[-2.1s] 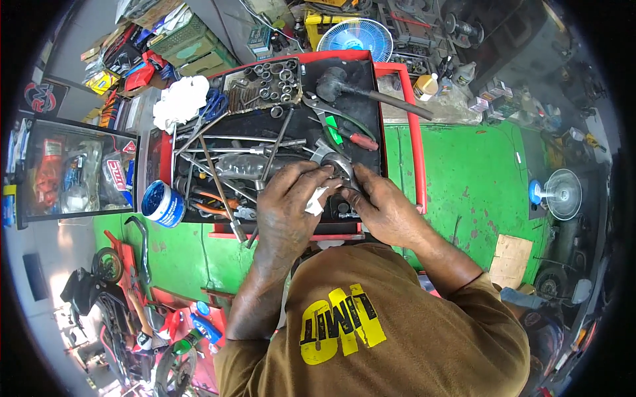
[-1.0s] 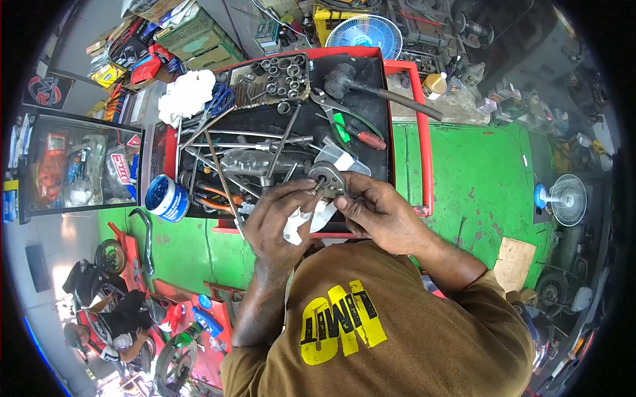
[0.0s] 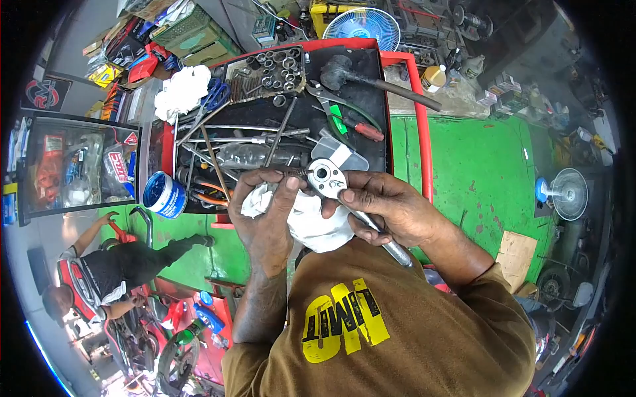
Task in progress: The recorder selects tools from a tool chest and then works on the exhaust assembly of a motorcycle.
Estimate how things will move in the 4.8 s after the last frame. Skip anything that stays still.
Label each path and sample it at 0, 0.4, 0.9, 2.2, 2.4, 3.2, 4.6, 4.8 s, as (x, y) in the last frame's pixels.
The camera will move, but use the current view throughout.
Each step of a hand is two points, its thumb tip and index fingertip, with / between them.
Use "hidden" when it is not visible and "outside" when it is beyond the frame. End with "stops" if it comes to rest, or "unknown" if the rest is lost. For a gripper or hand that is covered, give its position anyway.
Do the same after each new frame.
chrome ratchet wrench: (358, 212) (361, 216) (364, 216) (379, 267) (385, 291) (465, 270) (498, 176) (501, 179)
white paper towel: (308, 218) (297, 224) (297, 228) (313, 321) (316, 305) (426, 312) (492, 204) (483, 202)
small bolt with spring: (296, 174) (293, 187) (311, 196) (285, 293) (285, 274) (430, 290) hidden hidden
left hand: (295, 183)/(279, 181) (290, 196)/(268, 194) (307, 205)/(292, 204) (277, 306)/(260, 288) (281, 208)/(278, 197) (422, 295)/(414, 299) (482, 190)/(495, 168) (471, 194)/(488, 159)
right hand: (346, 191)/(324, 195) (350, 200)/(327, 202) (353, 208)/(331, 199) (381, 272)/(352, 269) (389, 297)/(358, 296) (463, 283)/(456, 251) (501, 185)/(484, 177) (499, 172)/(480, 173)

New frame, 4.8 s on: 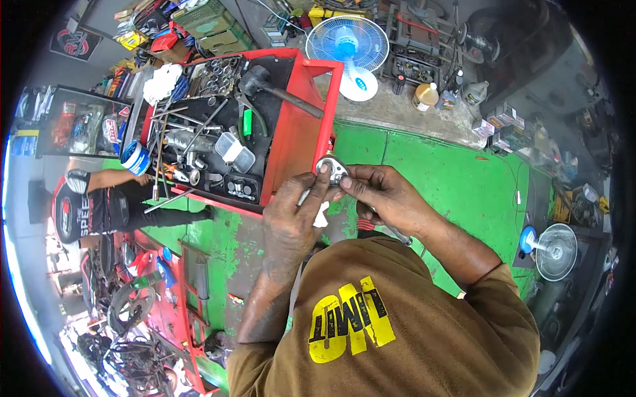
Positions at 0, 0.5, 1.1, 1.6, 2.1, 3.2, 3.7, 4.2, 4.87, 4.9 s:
chrome ratchet wrench: (358, 197) (310, 180) (231, 169) (201, 180) (199, 180) (244, 170) (262, 183) (253, 187) (206, 186) (202, 186)
white paper towel: (321, 214) (288, 243) (155, 187) (158, 198) (161, 194) (216, 197) (216, 191) (209, 180) (183, 220) (182, 220)
chrome socket extension bar: hidden hidden hidden (245, 193) (245, 193) (245, 193) (245, 193) (251, 200) (188, 176) (187, 176)
left hand: (320, 205)/(326, 168) (287, 205)/(282, 179) (163, 185)/(159, 174) (163, 178)/(161, 163) (168, 173)/(164, 159) (222, 193)/(225, 182) (224, 190)/(224, 180) (239, 200)/(243, 193) (176, 177)/(193, 168) (176, 177)/(193, 168)
right hand: (345, 186)/(332, 185) (305, 178)/(307, 187) (220, 159)/(231, 171) (192, 151)/(201, 175) (194, 149)/(198, 176) (241, 154)/(247, 164) (261, 158)/(268, 160) (258, 163)/(255, 165) (205, 177)/(216, 172) (200, 179)/(213, 174)

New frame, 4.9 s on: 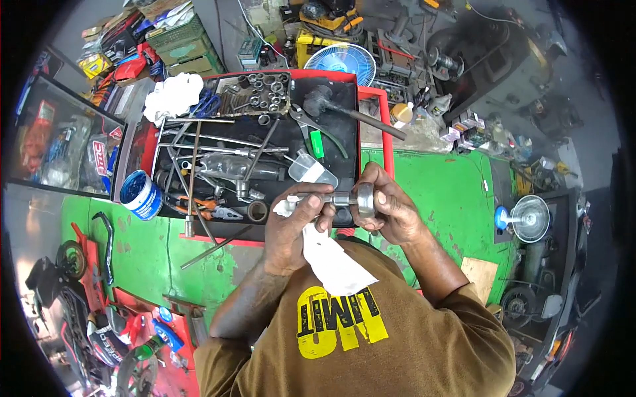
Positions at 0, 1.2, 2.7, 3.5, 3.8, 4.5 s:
chrome ratchet wrench: (367, 205) (370, 219) (494, 168) (391, 201) (423, 181) (409, 179)
white paper towel: (330, 256) (301, 246) (492, 206) (361, 164) (371, 176) (389, 200)
chrome socket extension bar: (323, 199) (325, 208) hidden (361, 204) (399, 104) (392, 122)
rusty T-handle socket wrench: (194, 171) (194, 171) (194, 171) (194, 171) (195, 156) (384, 113)
left hand: (315, 201)/(328, 189) (282, 203)/(312, 197) (504, 216)/(490, 183) (352, 174)/(339, 159) (200, 189)/(184, 179) (388, 208)/(375, 190)
right hand: (385, 194)/(368, 191) (360, 238)/(354, 205) (477, 221)/(471, 209) (395, 228)/(359, 177) (441, 111)/(412, 110) (428, 135)/(387, 154)

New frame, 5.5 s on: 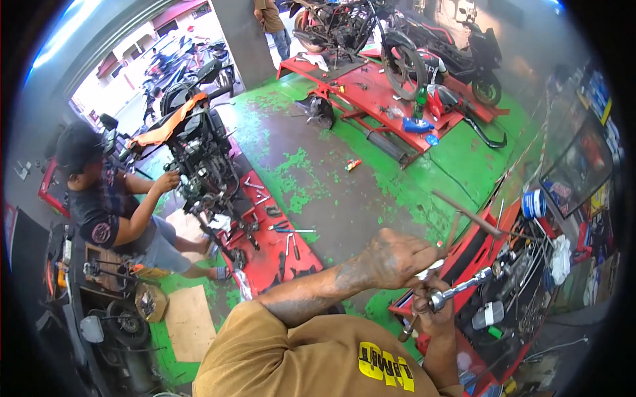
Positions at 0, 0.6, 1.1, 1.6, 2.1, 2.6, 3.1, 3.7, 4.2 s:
chrome ratchet wrench: (433, 303) (420, 227) (362, 142) (329, 102) (287, 79) (260, 65) (233, 68) (208, 71) (189, 66)
white paper towel: (429, 269) (304, 169) (294, 103) (253, 74) (227, 68) (209, 76) (187, 82) (185, 106) (173, 101)
chrome socket extension bar: (471, 282) (429, 209) (365, 133) (329, 97) (284, 75) (256, 63) hidden hidden (187, 65)
rusty T-handle socket wrench: (449, 243) (412, 200) (374, 183) (321, 100) (277, 78) (250, 65) (225, 68) (203, 72) (184, 67)
left hand: (424, 273)/(439, 253) (311, 169)/(310, 164) (297, 103)/(295, 102) (256, 72)/(254, 73) (231, 65)/(229, 68) (210, 74)/(208, 76) (190, 79)/(188, 81) (185, 104)/(186, 108) (173, 99)/(173, 102)
right hand: (415, 308)/(419, 285) (408, 215)/(413, 223) (375, 192)/(381, 196) (320, 105)/(328, 108) (296, 96)/(300, 98) (252, 68)/(255, 69) (234, 84)/(238, 86) (202, 73)/(205, 75) (185, 68)/(186, 70)

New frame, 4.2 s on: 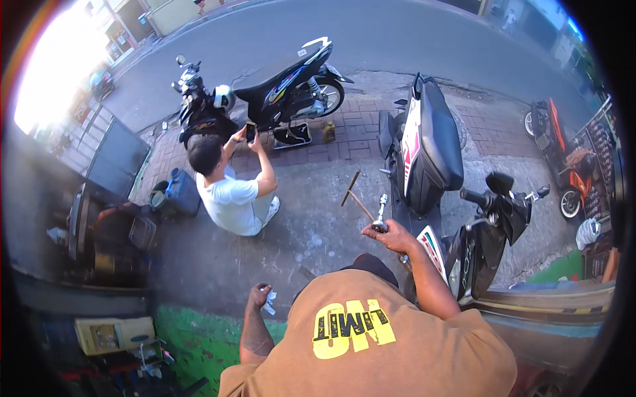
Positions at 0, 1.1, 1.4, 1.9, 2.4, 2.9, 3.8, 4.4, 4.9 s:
chrome ratchet wrench: (392, 243) (393, 80) (392, 59) (364, 26) (339, 13) (323, 26) (274, 39) (271, 76) (272, 87)
white paper towel: (269, 302) (308, 117) (337, 78) (362, 35) (340, 24) (325, 45) (303, 66) (298, 92) (295, 112)
chrome socket extension bar: (382, 208) (393, 68) (391, 52) (359, 21) (333, 11) (317, 30) (267, 46) (268, 84) (276, 91)
rusty T-handle socket wrench: (362, 205) (381, 50) (376, 34) (349, 10) (325, 7) (310, 39) (286, 61) (276, 95) (270, 98)
left hand: (271, 287)/(269, 287) (315, 110)/(309, 116) (345, 72)/(342, 77) (365, 29)/(365, 31) (339, 21)/(339, 23) (317, 43)/(316, 47) (296, 67)/(299, 67) (288, 98)/(290, 100) (287, 114)/(287, 117)
right hand: (366, 234)/(367, 235) (381, 74)/(381, 77) (383, 57)/(385, 60) (357, 27)/(358, 29) (336, 15)/(335, 18) (322, 29)/(323, 31) (269, 42)/(267, 46) (268, 80)/(268, 83) (271, 88)/(272, 91)

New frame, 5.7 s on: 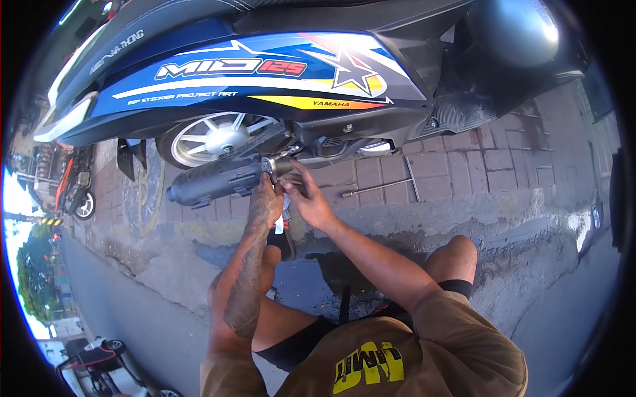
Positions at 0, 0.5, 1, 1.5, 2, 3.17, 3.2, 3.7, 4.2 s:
chrome ratchet wrench: (276, 184) (282, 184) (264, 190) (282, 178) (285, 180) hidden hidden (312, 193) (319, 182)
white paper towel: (282, 213) (291, 209) (264, 212) (279, 194) (267, 189) hidden hidden hidden hidden
left hand: (279, 184)/(272, 180) (286, 181)/(276, 180) (273, 178)/(268, 172) (281, 162)/(266, 155) (271, 163)/(268, 158) (346, 160)/(342, 144) (340, 157)/(334, 144) (309, 149)/(302, 147) (318, 148)/(313, 147)
right hand: (284, 190)/(285, 169) (290, 199)/(290, 189) (281, 194)/(279, 183) (290, 182)/(287, 204) (297, 183)/(295, 204) (346, 190)/(337, 187) (340, 191)/(332, 188) (315, 173)/(307, 192) (319, 170)/(323, 195)

